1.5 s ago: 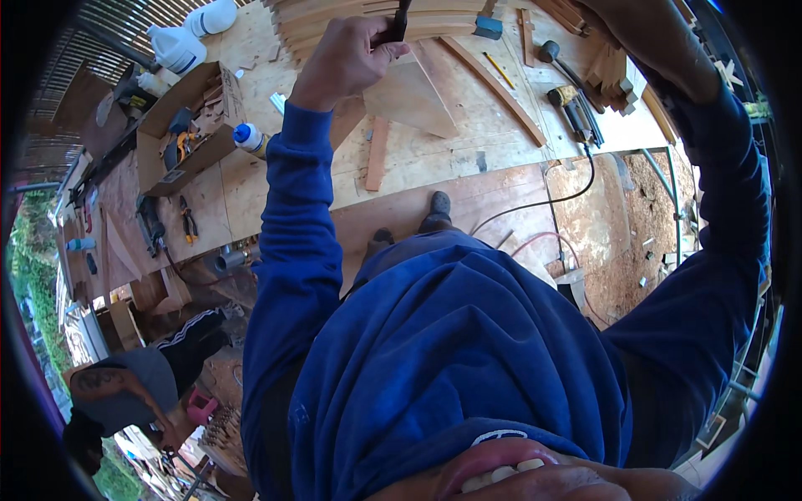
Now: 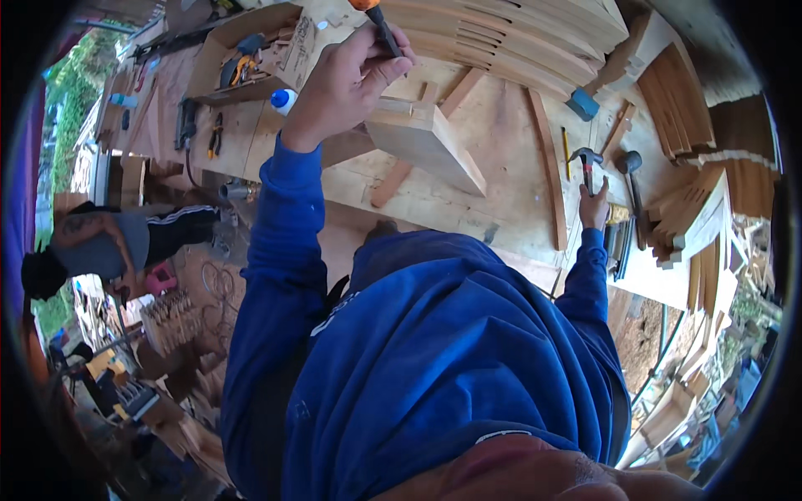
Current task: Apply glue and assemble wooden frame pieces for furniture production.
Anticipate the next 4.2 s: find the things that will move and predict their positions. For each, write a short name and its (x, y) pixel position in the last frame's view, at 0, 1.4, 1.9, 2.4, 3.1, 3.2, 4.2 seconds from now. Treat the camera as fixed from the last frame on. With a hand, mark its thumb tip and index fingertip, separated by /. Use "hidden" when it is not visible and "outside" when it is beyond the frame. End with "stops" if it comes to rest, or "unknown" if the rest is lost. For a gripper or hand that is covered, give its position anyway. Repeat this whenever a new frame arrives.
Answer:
orange-handled wide chisel: (380, 23) (499, 133) (489, 155) (484, 146) (474, 146) stops
angled wooden frame piece: (407, 135) (402, 139) (400, 147) (388, 145) (388, 158) stops
left hand: (404, 62)/(400, 47) (377, 118)/(367, 69) (385, 151)/(372, 114) (366, 148)/(372, 109) (369, 163)/(371, 123) stops
right hand: (582, 184)/(605, 175) (530, 175)/(507, 120) (528, 188)/(496, 140) (530, 173)/(488, 133) (534, 158)/(470, 140) (534, 158)/(469, 139) (534, 170)/(476, 139)

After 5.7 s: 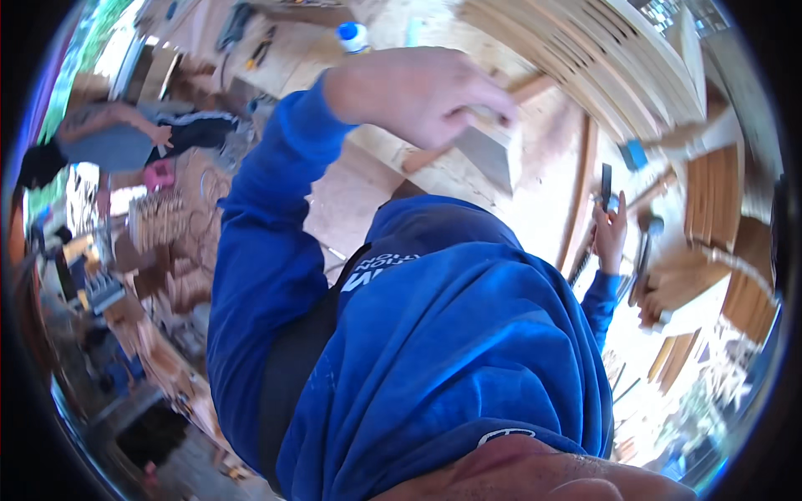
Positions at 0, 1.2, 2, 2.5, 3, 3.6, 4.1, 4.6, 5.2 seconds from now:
orange-handled wide chisel: (606, 198) (625, 212) stops
angled wooden frame piece: (486, 144) (464, 112) (465, 132) (465, 132) (465, 132) (465, 132) (465, 132) (465, 132) (457, 136)
Titebond II glue bottle with blue cap: (355, 40) (355, 40) (355, 40) (355, 40) (355, 40) (384, 41) (700, 84) (710, 175) (574, 60)
left hand: (464, 117)/(502, 124) (428, 97)/(456, 78) (457, 52)/(450, 59) (288, 46)/(354, 61) (328, 37)/(333, 41) (397, 50)/(385, 29) (643, 57)/outside (364, 136)/(451, 58) (430, 138)/(453, 105)
right hand: (599, 209)/(621, 192) (503, 121)/(506, 103) (569, 267)/(586, 259) (636, 220)/(648, 218) (591, 211)/(591, 195) (632, 232)/(633, 222) (733, 95)/(670, 28) unknown

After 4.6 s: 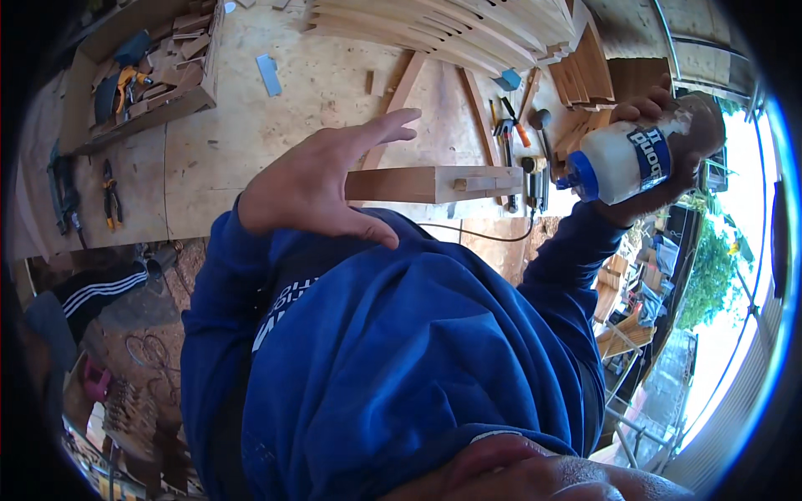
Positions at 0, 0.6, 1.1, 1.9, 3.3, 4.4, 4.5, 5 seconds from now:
angled wooden frame piece: (432, 184) (419, 180) (457, 179) (413, 176) (440, 156) (432, 183) stops
Titebond II glue bottle with blue cap: (645, 150) (614, 165) (664, 196) (650, 203) (574, 86) (605, 142) (607, 145) (613, 162)
left hand: (388, 252)/(419, 124) (414, 203)/(426, 164) (405, 207)/(457, 170) (483, 190)/(505, 171) (460, 190)/(409, 155) (444, 215)/(403, 185) (444, 217)/(404, 184) (440, 213)/(403, 176)
right hand: (702, 182)/(672, 86) (641, 197)/(658, 92) (712, 245)/(711, 170) (688, 235)/(689, 178) (611, 149)/(587, 31) (632, 192)/(644, 105) (633, 197)/(647, 112) (632, 199)/(645, 120)

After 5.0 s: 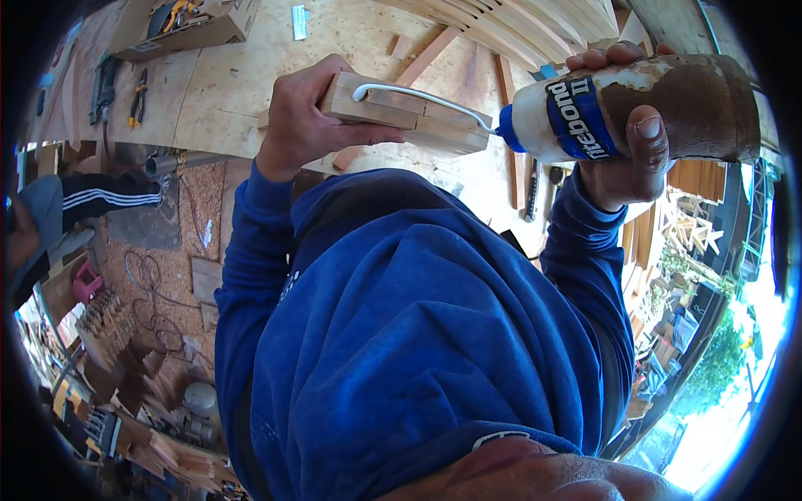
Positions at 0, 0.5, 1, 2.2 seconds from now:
angled wooden frame piece: (401, 115) (398, 105) (407, 99) (411, 89)
Titebond II glue bottle with blue cap: (627, 113) (606, 90) (577, 42) (559, 4)
left hand: (396, 143)/(361, 93) (403, 138)/(372, 81) (415, 132)/(379, 74) (416, 120)/(382, 62)
right hand: (640, 123)/(649, 31) (652, 124)/(645, 4) (647, 66)/outside outside

